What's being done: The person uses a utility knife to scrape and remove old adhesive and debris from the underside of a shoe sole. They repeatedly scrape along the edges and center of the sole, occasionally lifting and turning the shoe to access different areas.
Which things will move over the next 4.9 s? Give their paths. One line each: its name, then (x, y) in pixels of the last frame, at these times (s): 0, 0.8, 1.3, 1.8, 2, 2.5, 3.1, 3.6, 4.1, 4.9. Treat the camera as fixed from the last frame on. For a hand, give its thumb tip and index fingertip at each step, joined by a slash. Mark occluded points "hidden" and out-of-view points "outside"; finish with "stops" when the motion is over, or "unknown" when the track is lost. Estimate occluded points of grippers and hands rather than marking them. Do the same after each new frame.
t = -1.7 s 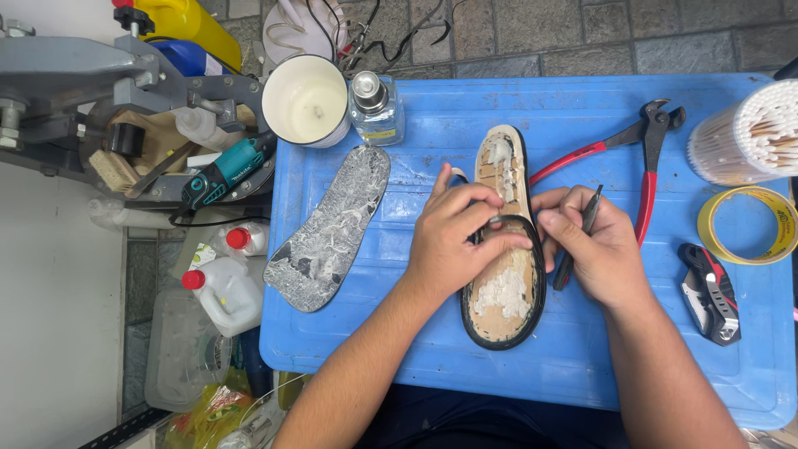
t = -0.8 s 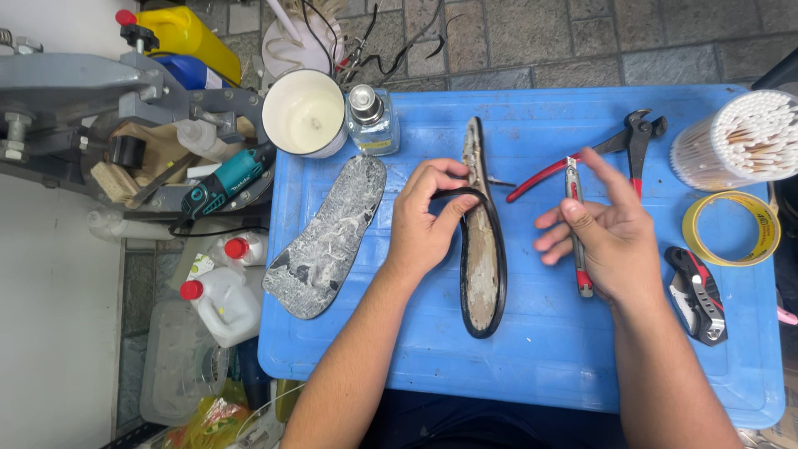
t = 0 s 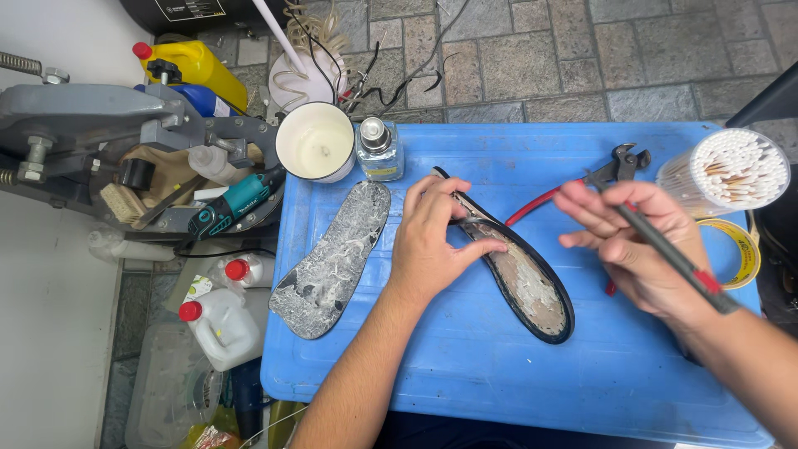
beige shoe sole with black rim: (514, 257) (493, 244) (499, 243) (509, 243) stops
slim grey and red utility knife: (670, 253) (577, 284) (595, 274) (592, 276) (592, 274) (589, 276) (587, 285) (586, 294) (585, 307) (578, 331)
left hand: (504, 249)/(465, 211) (518, 196)/(494, 209) (521, 186)/(502, 197) stops
right hand: (608, 243)/(606, 197) (572, 258)/(556, 240) (561, 246)/(565, 235) (559, 248)/(558, 235) (558, 249)/(556, 235) (557, 249)/(555, 236) (555, 254)/(554, 245) (554, 261)/(554, 254) (555, 271)/(555, 264) (551, 293)/(553, 287)

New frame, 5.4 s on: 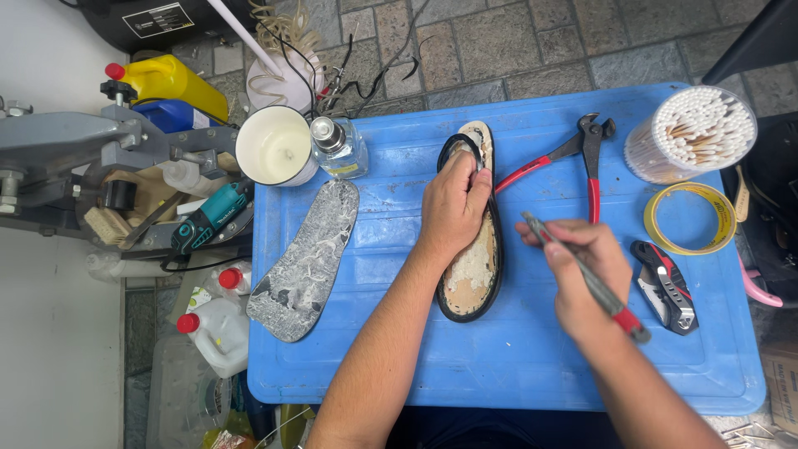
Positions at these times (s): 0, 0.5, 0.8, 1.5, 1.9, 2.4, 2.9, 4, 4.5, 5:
slim grey and red utility knife: (586, 277) (563, 245) (561, 245) (556, 271) (557, 285) (556, 303) (557, 316) (559, 257) (557, 281) (558, 306)
right hand: (552, 244)/(554, 233) (526, 221)/(523, 211) (522, 219)/(520, 211) (522, 244)/(524, 236) (524, 254)/(526, 249) (523, 269)/(528, 265) (527, 281)/(531, 275) (524, 229)/(527, 223) (524, 252)/(527, 246) (525, 273)/(530, 269)

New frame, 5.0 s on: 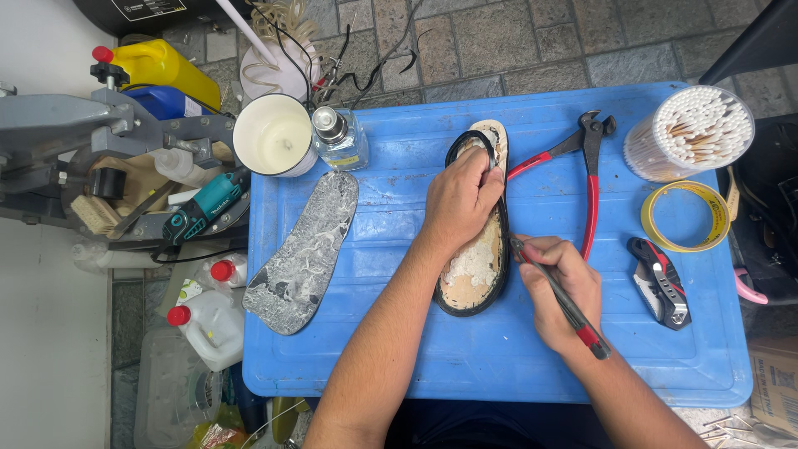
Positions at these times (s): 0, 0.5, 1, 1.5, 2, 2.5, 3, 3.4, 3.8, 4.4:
slim grey and red utility knife: (561, 298) (576, 321) (571, 242) (568, 244) (566, 256) (568, 292) (589, 316) (574, 243) (570, 242) (573, 273)
right hand: (528, 265)/(533, 261) (541, 289)/(539, 280) (537, 219)/(536, 207) (534, 221)/(531, 210) (528, 228)/(532, 227) (531, 262)/(531, 257) (556, 280)/(557, 273) (539, 220)/(537, 208) (531, 219)/(527, 209) (532, 246)/(528, 243)

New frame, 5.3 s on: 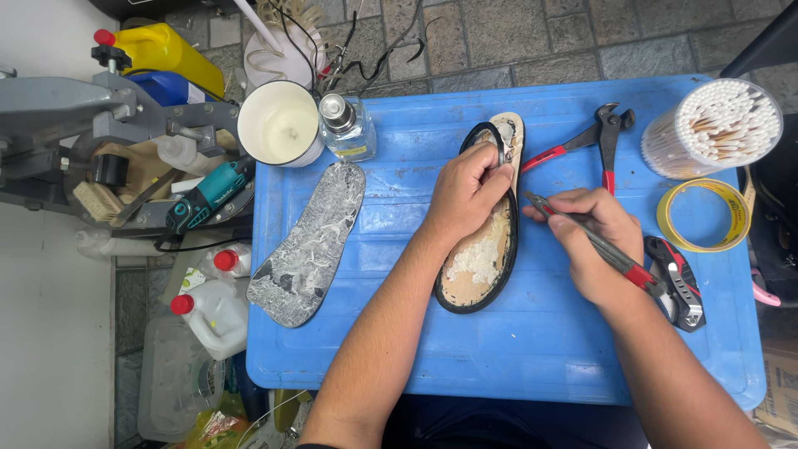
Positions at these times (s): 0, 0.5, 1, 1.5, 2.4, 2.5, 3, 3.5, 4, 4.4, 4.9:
slim grey and red utility knife: (597, 243) (585, 238) (584, 268) (599, 304) (582, 241) (584, 242) (586, 291) (608, 270) (580, 238) (583, 263) (585, 292)
right hand: (557, 219)/(559, 212) (542, 215)/(538, 212) (543, 245)/(539, 242) (563, 270)/(564, 264) (542, 218)/(541, 212) (543, 219)/(541, 216) (545, 267)/(545, 267) (573, 240)/(579, 233) (543, 214)/(541, 209) (542, 237)/(542, 237) (545, 269)/(543, 264)

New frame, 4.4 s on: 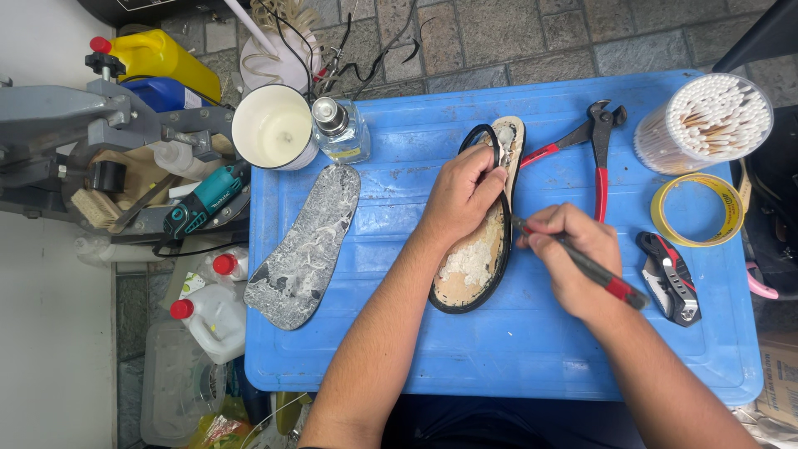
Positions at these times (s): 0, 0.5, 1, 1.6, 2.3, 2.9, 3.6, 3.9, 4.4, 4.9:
beige shoe sole with black rim: (483, 220) (480, 219) (489, 229) (487, 228) (478, 240) (476, 241) (477, 248) stops
slim grey and red utility knife: (580, 262) (582, 291) (580, 231) (572, 218) (541, 217) (537, 215) (612, 266) (567, 283) (563, 285) (570, 281)
left hand: (504, 171)/(485, 178) (501, 170)/(488, 177) (506, 199)/(480, 202) (477, 198)/(472, 166) (447, 227)/(458, 215) (443, 240)/(453, 231) (464, 242)/(458, 235) (466, 243)/(459, 241) (471, 248)/(463, 242) (457, 249)/(458, 244)
right hand: (538, 236)/(539, 236) (542, 268)/(540, 263) (546, 214)/(565, 211) (524, 207)/(551, 200) (506, 203)/(537, 202) (503, 201)/(534, 204) (588, 244)/(575, 219) (530, 281)/(526, 263) (528, 287)/(520, 275) (532, 288)/(527, 278)

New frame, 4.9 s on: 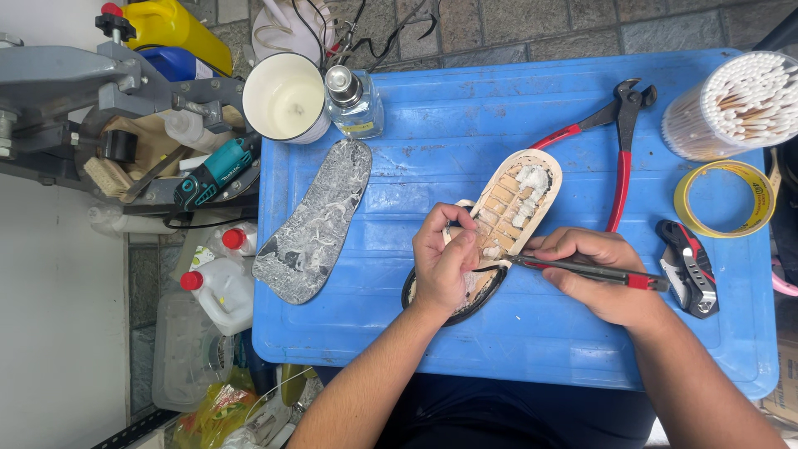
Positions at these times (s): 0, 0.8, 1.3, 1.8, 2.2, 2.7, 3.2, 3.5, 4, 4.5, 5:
beige shoe sole with black rim: (491, 236) (480, 230) (479, 226) (474, 201) (483, 197) stops
slim grey and red utility knife: (586, 269) (596, 261) (613, 258) (609, 257) (579, 229) (584, 230) (577, 226) (572, 229) (576, 230) (568, 234) (578, 234)
left hand: (470, 233)/(471, 228) (472, 251)/(473, 215) (493, 298)/(502, 232) (495, 255)/(480, 230) (503, 242)/(482, 231) (503, 243)/(483, 232) (499, 238)/(479, 229) (495, 242)/(478, 230) (494, 254)/(471, 249) (487, 259)/(464, 259) (485, 266)/(472, 257)
right hand: (545, 275)/(541, 265) (556, 258)/(554, 248) (577, 245)/(568, 225) (561, 248)/(569, 232) (532, 231)/(531, 217) (534, 231)/(535, 221) (525, 227)/(525, 218) (524, 231)/(522, 223) (527, 231)/(527, 226) (524, 238)/(524, 231) (528, 236)/(528, 233)

